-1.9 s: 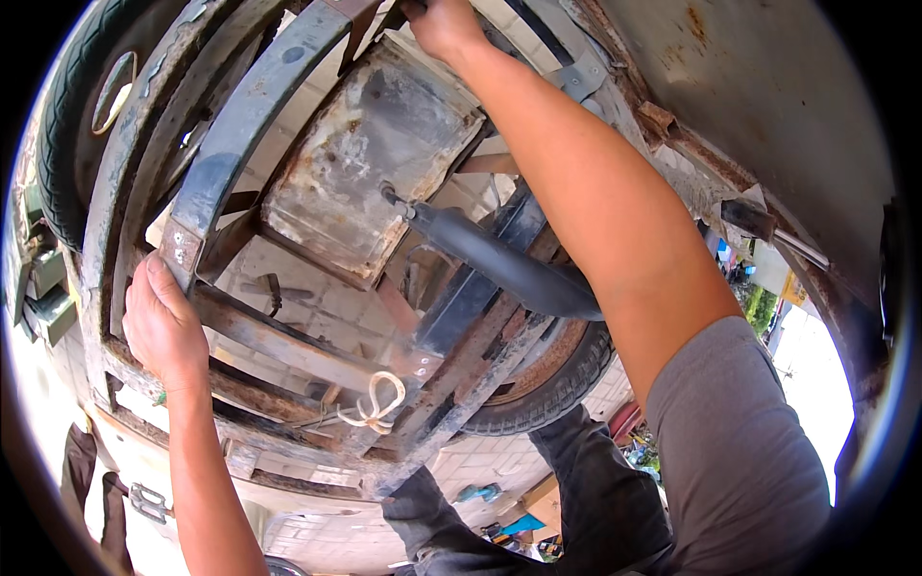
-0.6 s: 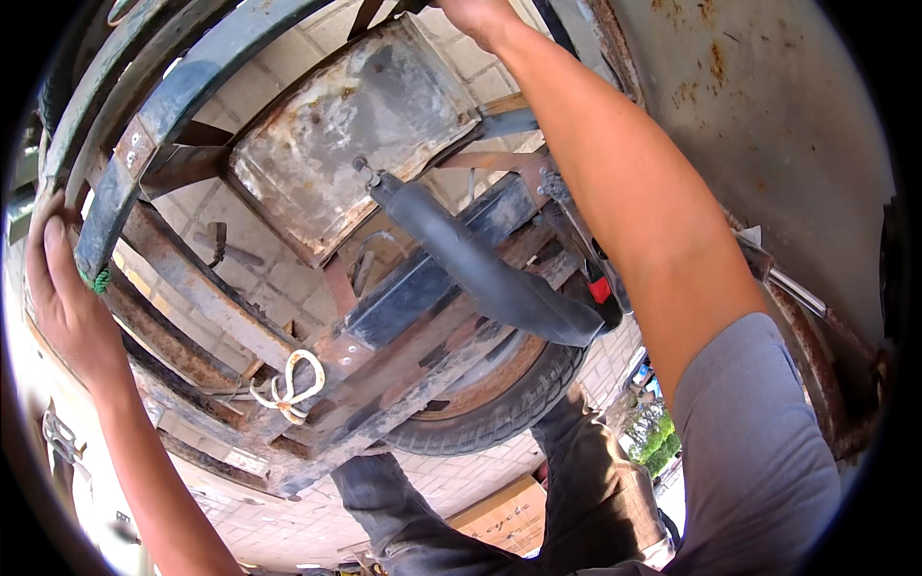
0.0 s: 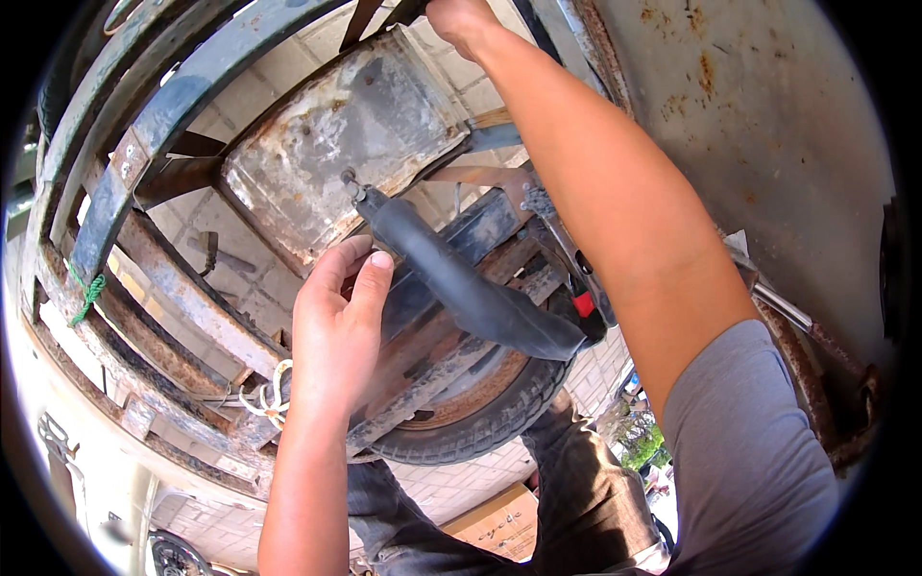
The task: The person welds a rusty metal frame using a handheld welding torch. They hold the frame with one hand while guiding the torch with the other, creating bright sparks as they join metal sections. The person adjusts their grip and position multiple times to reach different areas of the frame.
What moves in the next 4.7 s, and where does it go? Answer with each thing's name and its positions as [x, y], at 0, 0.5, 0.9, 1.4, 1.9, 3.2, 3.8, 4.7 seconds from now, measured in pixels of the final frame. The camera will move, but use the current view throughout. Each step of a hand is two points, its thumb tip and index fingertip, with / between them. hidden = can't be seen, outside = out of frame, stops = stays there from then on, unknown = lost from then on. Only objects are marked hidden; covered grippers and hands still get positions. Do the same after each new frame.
welding torch with black rubber sleeve: [428, 256] [424, 248] [461, 197] [441, 226] [524, 521] [480, 190] [446, 175] [456, 170]
left hand: [384, 255]/[371, 245] [356, 160]/[391, 190] [450, 92]/[435, 106] [392, 128]/[401, 138] [557, 527]/[535, 464] [463, 110]/[470, 115] [409, 86]/[427, 90] [411, 80]/[424, 87]

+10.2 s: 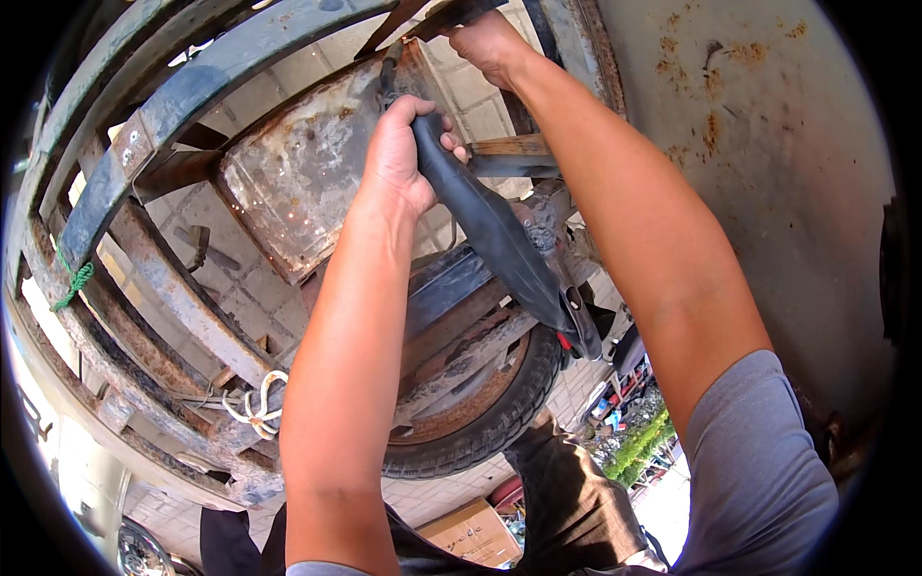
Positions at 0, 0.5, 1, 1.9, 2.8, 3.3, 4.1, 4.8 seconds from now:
welding torch with black rubber sleeve: [458, 192] [445, 197] [417, 234] [640, 299] [556, 493] [656, 305] [505, 196] [515, 139]
left hand: [431, 99]/[441, 110] [421, 104]/[433, 116] [352, 135]/[415, 168] [527, 412]/[539, 352] [612, 457]/[617, 430] [566, 458]/[560, 429] [614, 370]/[621, 345] [603, 375]/[599, 352]
right hand: [454, 37]/[425, 20] [449, 38]/[423, 19] [418, 187]/[454, 153] [567, 429]/[606, 378] outside/[588, 551] [726, 269]/[585, 284] [435, 153]/[461, 160] [459, 76]/[451, 108]

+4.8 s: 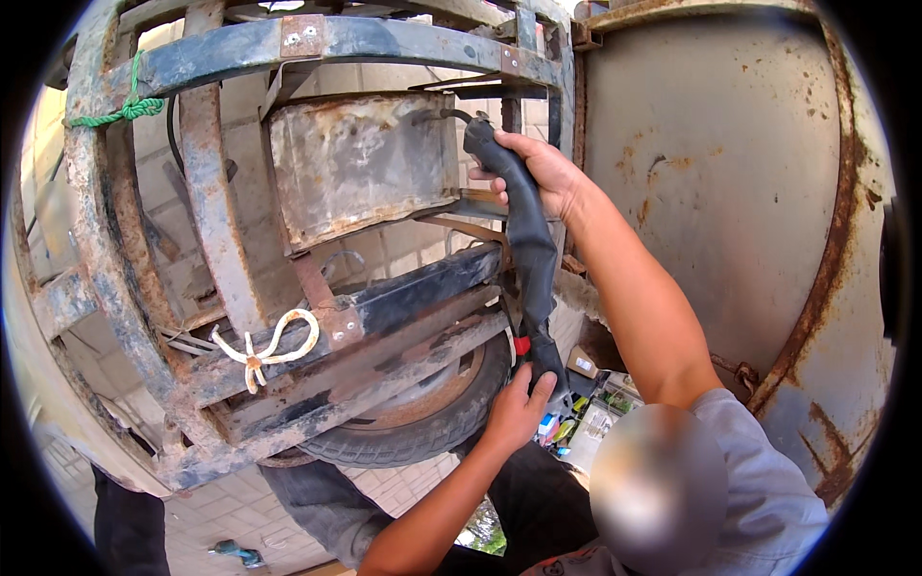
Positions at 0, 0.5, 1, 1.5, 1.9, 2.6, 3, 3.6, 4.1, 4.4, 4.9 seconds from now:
welding torch with black rubber sleeve: [519, 187] [495, 200] [481, 206] [481, 206] [483, 207] [487, 212] stops
right hand: [498, 133]/[480, 153] [463, 157]/[481, 158] [446, 160]/[465, 152] [444, 145]/[454, 158] [448, 146]/[458, 153] stops

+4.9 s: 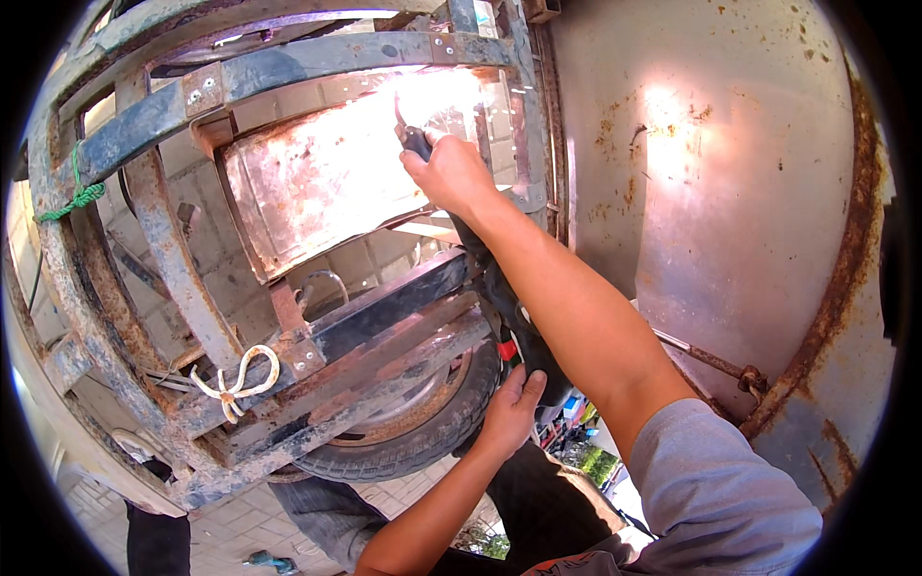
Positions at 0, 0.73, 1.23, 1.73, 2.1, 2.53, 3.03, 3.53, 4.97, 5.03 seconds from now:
welding torch with black rubber sleeve: [455, 217] [457, 221] [455, 219] [456, 224] [421, 150] [418, 148] [412, 148] [412, 150] stops

